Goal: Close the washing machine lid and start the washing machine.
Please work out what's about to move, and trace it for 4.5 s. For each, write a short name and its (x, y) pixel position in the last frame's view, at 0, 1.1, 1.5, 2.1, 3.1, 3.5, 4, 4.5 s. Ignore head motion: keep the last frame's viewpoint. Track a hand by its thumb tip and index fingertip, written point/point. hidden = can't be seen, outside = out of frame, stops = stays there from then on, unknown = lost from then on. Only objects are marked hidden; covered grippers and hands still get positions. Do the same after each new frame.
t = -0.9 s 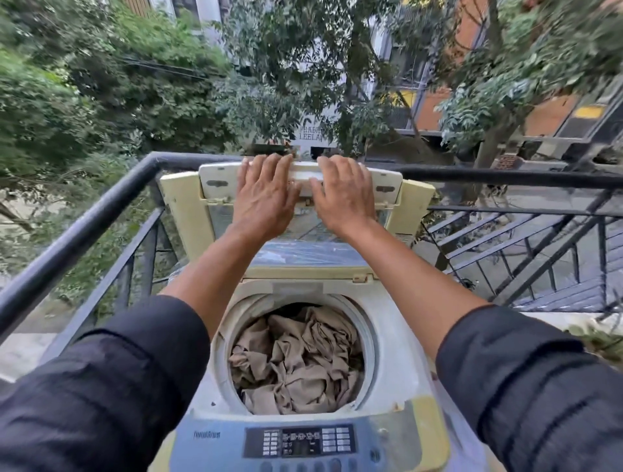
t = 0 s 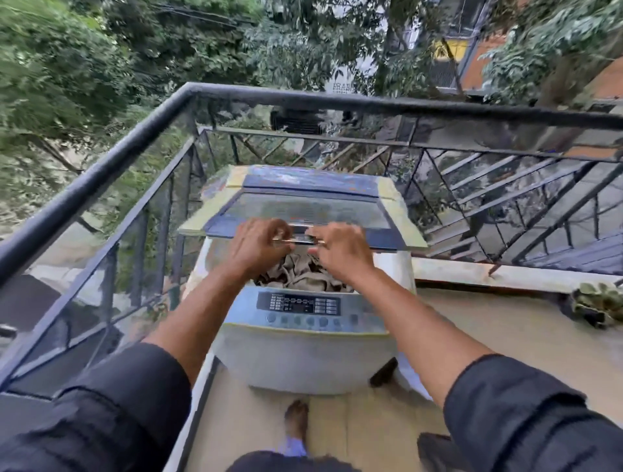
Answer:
blue washing machine lid with glass window: (304, 211) (299, 231) stops
left hand: (292, 244)/(289, 235) (284, 281)/(293, 281) (294, 266)/(312, 284) (294, 261)/(317, 287) (294, 257)/(316, 283) (294, 258)/(316, 284) (299, 261)/(317, 287) (292, 263)/(308, 288)
right hand: (308, 245)/(306, 233) (324, 303)/(307, 280) (342, 316)/(342, 303) (360, 343)/(370, 302) (365, 363)/(368, 306) (361, 363)/(367, 307) (354, 359)/(360, 305) (316, 357)/(311, 307)

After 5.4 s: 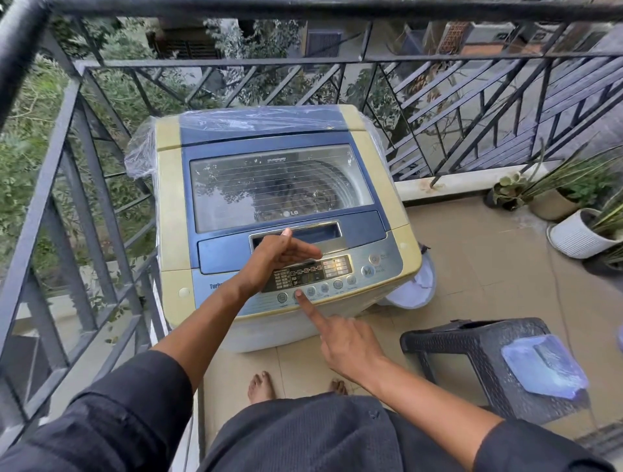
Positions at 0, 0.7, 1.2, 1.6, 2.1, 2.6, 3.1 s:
right hand: (329, 333)/(305, 286) (335, 338)/(303, 289) (346, 330)/(331, 280) (365, 325)/(355, 275) (380, 320)/(375, 267) stops

